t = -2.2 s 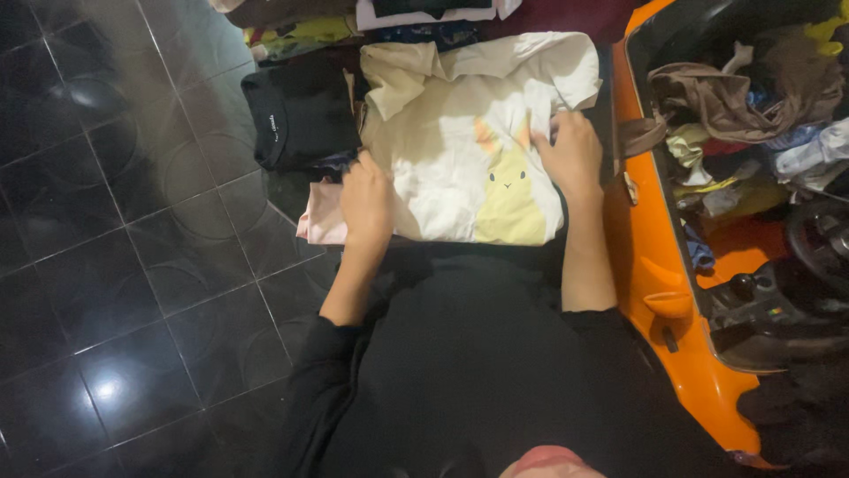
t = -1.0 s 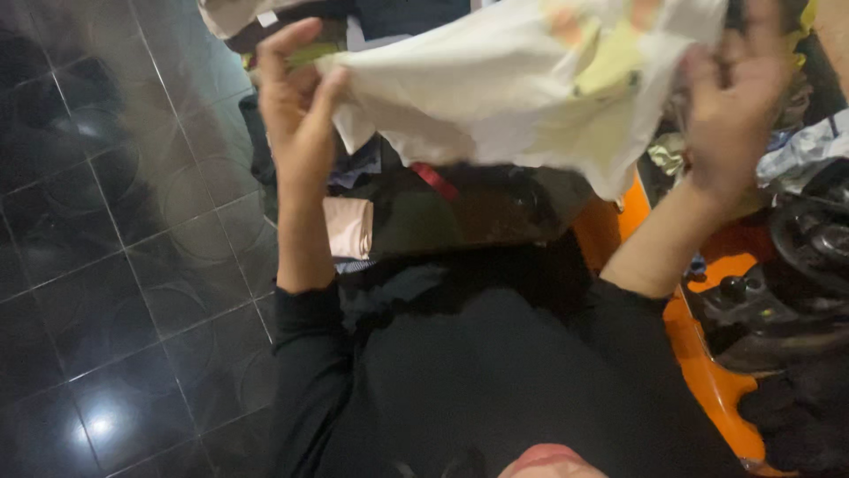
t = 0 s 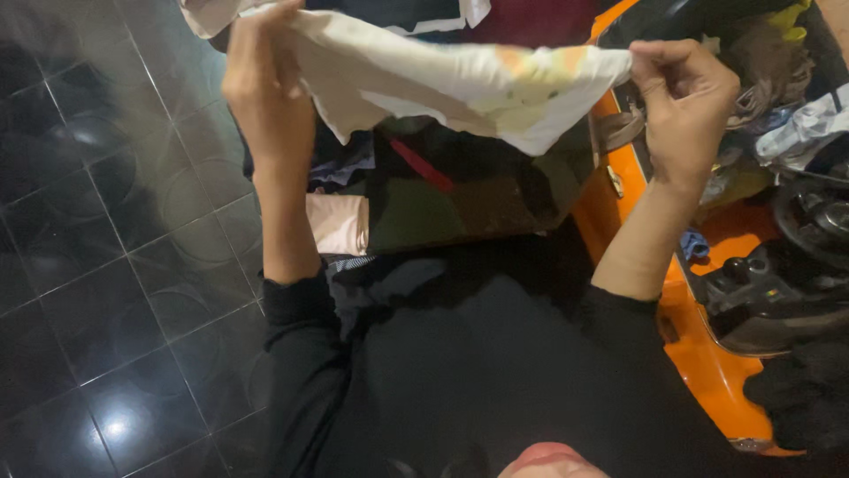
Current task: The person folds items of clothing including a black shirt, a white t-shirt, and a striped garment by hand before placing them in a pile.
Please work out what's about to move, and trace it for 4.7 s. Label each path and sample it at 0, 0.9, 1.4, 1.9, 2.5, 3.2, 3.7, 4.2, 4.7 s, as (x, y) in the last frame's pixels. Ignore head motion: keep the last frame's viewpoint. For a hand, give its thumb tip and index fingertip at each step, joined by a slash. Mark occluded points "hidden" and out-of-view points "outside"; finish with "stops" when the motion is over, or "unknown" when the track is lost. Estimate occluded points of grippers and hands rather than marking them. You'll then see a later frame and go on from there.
white t-shirt with yellow bunny print: (458, 82) (476, 128) (472, 134) (467, 141) (455, 119) (462, 135) (459, 162) (452, 170) (456, 163)
right hand: (636, 58)/(639, 45) (558, 194)/(557, 179) (546, 193)/(519, 181) (529, 213)/(527, 200) (510, 116)/(510, 115) (527, 185)/(522, 156) (503, 137)/(489, 132) (485, 92)/(473, 74) (475, 99)/(456, 87)

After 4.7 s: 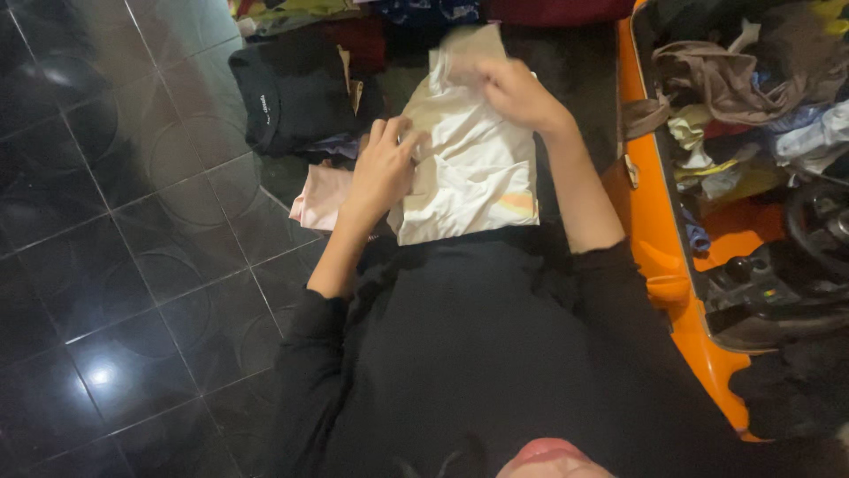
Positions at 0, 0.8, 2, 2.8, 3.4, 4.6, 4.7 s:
white t-shirt with yellow bunny print: (468, 149) (464, 149) (457, 112) (458, 116) (473, 138) (510, 148) (503, 114)
left hand: (407, 164)/(423, 136) (428, 255)/(444, 202) (446, 121)/(425, 69) (484, 159)/(477, 135) (471, 149)/(471, 128) (473, 155)/(456, 90) (457, 128)/(435, 52)
right hand: (491, 81)/(471, 68) (519, 239)/(503, 189) (469, 104)/(496, 46) (510, 91)/(517, 70) (554, 130)/(535, 106) (525, 144)/(517, 114) (517, 105)/(516, 70)

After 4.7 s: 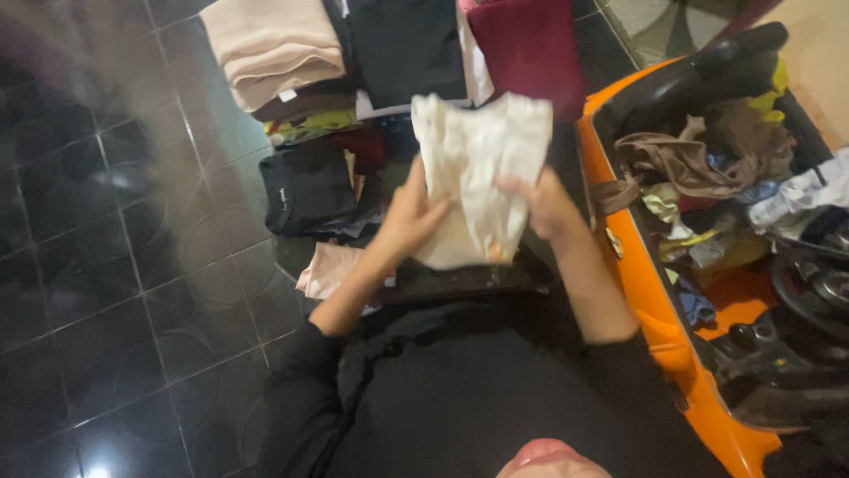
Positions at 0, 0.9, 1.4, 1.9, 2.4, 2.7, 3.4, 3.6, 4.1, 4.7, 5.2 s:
white t-shirt with yellow bunny print: (480, 179) (399, 59) (407, 89) stops
black and white striped garment: (803, 193) (803, 193) (803, 193) (803, 193) (827, 239) (831, 215) (792, 236) (796, 230) (602, 132) (428, 202) (428, 208)
left hand: (450, 198)/(429, 142) (395, 56)/(375, 33) (594, 149)/(609, 109) (652, 249)/(681, 228) (650, 249)/(673, 230) (667, 250)/(691, 213) (671, 285)/(728, 225) (673, 259)/(711, 208) (555, 79)/(563, 54) (389, 258)/(397, 254) (401, 249)/(388, 230)
right hand: (498, 177)/(495, 152) (399, 52)/(402, 24) (590, 157)/(605, 122) (719, 259)/(759, 251) (778, 238)/(798, 237) (786, 229)/(808, 224) (826, 249)/(810, 238) outside/(822, 216) (678, 117)/(690, 118) (426, 232)/(415, 216) (488, 197)/(486, 186)

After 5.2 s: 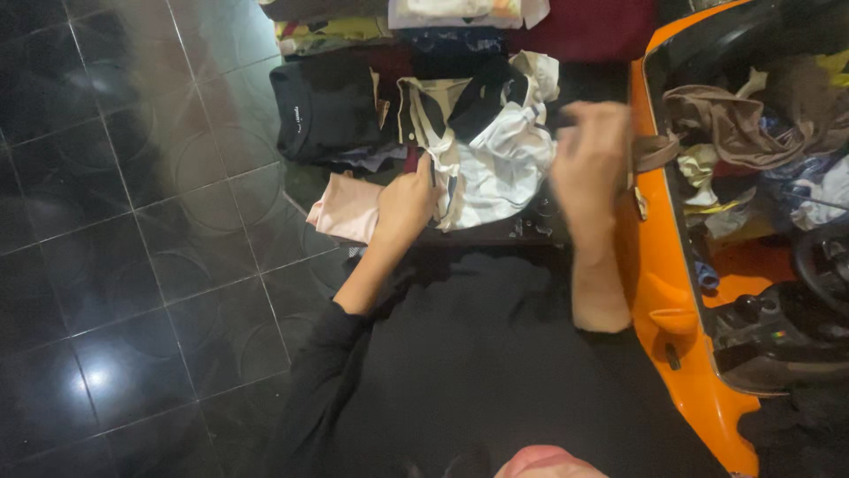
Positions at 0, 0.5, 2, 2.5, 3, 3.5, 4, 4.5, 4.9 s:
black and white striped garment: (480, 143) (483, 130) (464, 154) (477, 159) (500, 90) (504, 125) (508, 145) (510, 133) (498, 143)
left hand: (438, 186)/(425, 162) (436, 187)/(432, 166) (493, 131)/(487, 98) (510, 186)/(515, 138) (423, 126)/(406, 72) (474, 99)/(488, 84) (492, 137)/(499, 121) (488, 121)/(496, 104) (473, 131)/(479, 112)
right hand: (553, 138)/(553, 126) (504, 115)/(510, 115) (486, 168)/(481, 160) (521, 138)/(518, 139) (577, 57)/(569, 56) (537, 96)/(546, 80) (553, 92)/(524, 91) (515, 134)/(511, 113) (524, 118)/(509, 108)

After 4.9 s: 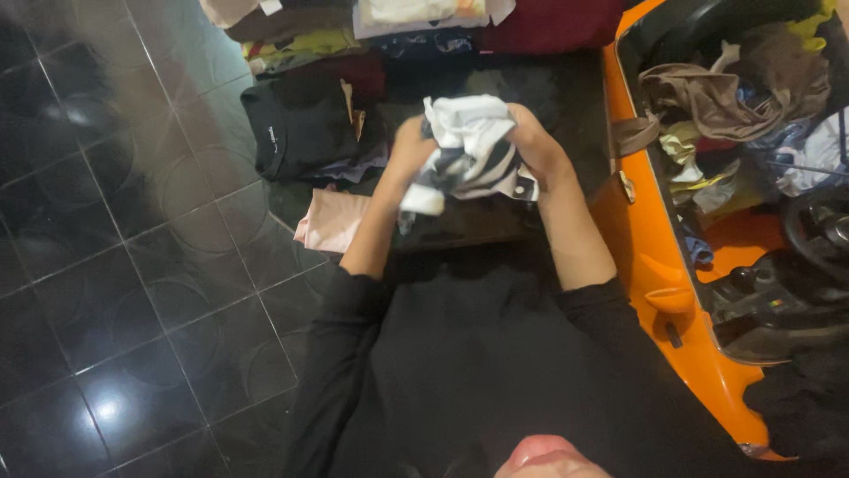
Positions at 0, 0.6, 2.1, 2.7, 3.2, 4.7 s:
black and white striped garment: (468, 146) (468, 149) (457, 135) (458, 149) (473, 122) (512, 118)
left hand: (445, 134)/(449, 116) (433, 133)/(452, 108) (452, 126)/(458, 115) (453, 150)/(466, 123) (378, 101)/(380, 94) (441, 133)/(433, 102)
right hand: (491, 120)/(475, 110) (480, 114)/(484, 105) (477, 119)/(481, 101) (495, 118)/(497, 94) (645, 45)/(644, 50) (603, 79)/(609, 27)

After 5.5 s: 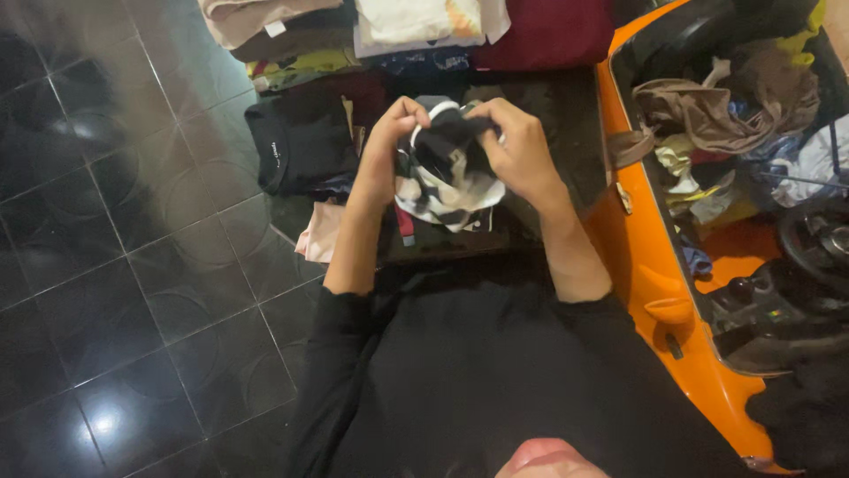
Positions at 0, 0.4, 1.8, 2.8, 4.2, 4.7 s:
black and white striped garment: (448, 166) (470, 155) (469, 148) (467, 131) hidden (497, 122)
left hand: (426, 129)/(424, 122) (433, 147)/(436, 111) (394, 93)/(385, 51) (413, 150)/(403, 138) unknown
right hand: (483, 126)/(473, 112) (510, 99)/(506, 88) (540, 61)/(568, 20) (478, 236)/(482, 180) unknown

